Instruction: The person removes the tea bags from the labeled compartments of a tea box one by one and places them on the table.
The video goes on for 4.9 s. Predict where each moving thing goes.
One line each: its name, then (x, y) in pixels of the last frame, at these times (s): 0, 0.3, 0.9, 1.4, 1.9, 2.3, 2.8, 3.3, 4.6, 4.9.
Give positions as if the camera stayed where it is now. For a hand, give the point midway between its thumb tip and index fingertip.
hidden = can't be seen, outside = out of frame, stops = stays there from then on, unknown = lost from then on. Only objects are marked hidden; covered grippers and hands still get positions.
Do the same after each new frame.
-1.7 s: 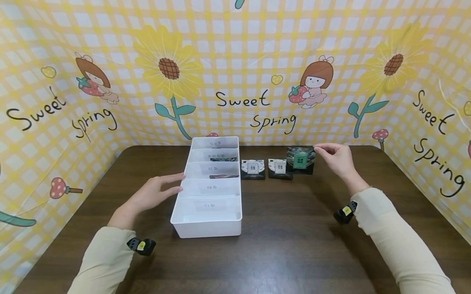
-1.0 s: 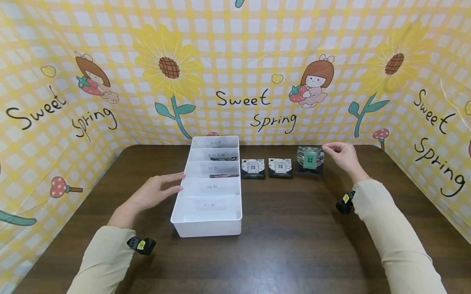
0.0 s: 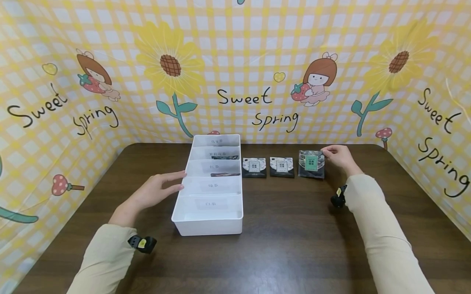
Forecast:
right hand: (313, 151) (313, 150) (312, 152) (299, 146) (277, 148) (259, 153) (240, 167) (232, 171) (228, 171) (229, 166)

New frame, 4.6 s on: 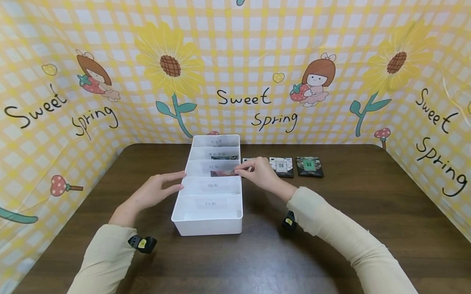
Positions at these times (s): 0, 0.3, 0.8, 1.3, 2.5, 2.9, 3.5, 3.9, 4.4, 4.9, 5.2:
red and black tea bag: (224, 173) (225, 171) (225, 166) (229, 163) (258, 161) (265, 167) (265, 180) (260, 187) (258, 189) stops
right hand: (227, 171) (229, 166) (230, 158) (236, 151) (266, 150) (272, 156) (268, 168) (261, 172) (258, 176) stops

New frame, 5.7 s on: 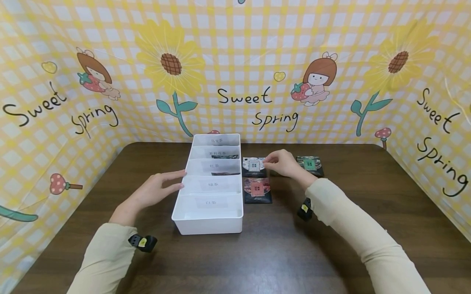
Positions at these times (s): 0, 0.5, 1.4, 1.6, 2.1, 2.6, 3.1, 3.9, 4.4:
red and black tea bag: (225, 173) (225, 173) (225, 173) (225, 173) (225, 175) (225, 171) (226, 166) (236, 158) (246, 159)
right hand: (255, 164) (240, 162) (228, 172) (228, 172) (228, 173) (228, 167) (232, 158) (245, 148) (256, 149)

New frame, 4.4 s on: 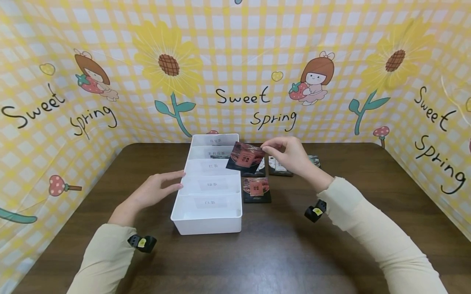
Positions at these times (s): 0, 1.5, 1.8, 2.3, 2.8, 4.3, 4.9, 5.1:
red and black tea bag: (244, 158) (286, 172) (292, 177) (289, 183) (286, 186) (280, 187) stops
right hand: (254, 149) (293, 162) (296, 165) (290, 168) (285, 170) (269, 162) (243, 156) (239, 156)

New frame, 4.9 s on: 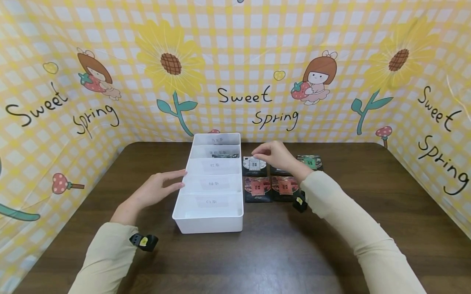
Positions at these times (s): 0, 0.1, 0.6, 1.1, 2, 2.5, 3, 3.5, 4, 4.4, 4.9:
teal floral tea bag: (226, 155) (226, 155) (226, 155) (224, 156) (225, 152) (226, 148) (236, 147) (251, 149) (268, 154) (279, 158) (293, 166)
right hand: (245, 156) (241, 155) (230, 154) (226, 155) (227, 149) (229, 142) (241, 138) (257, 139) (274, 145) (286, 150) (301, 156)

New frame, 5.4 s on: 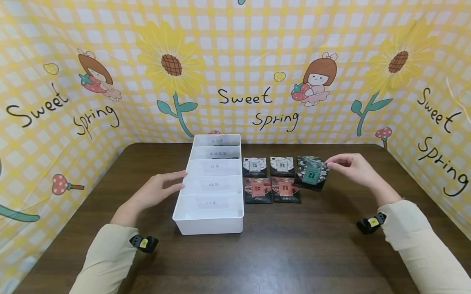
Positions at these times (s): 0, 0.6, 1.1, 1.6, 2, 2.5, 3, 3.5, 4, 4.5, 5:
teal floral tea bag: (311, 174) (322, 183) (318, 188) stops
right hand: (317, 164) (325, 172) (318, 175) (314, 176) (313, 167) (283, 162) (256, 160) (240, 158) (231, 155) (227, 157) (227, 155)

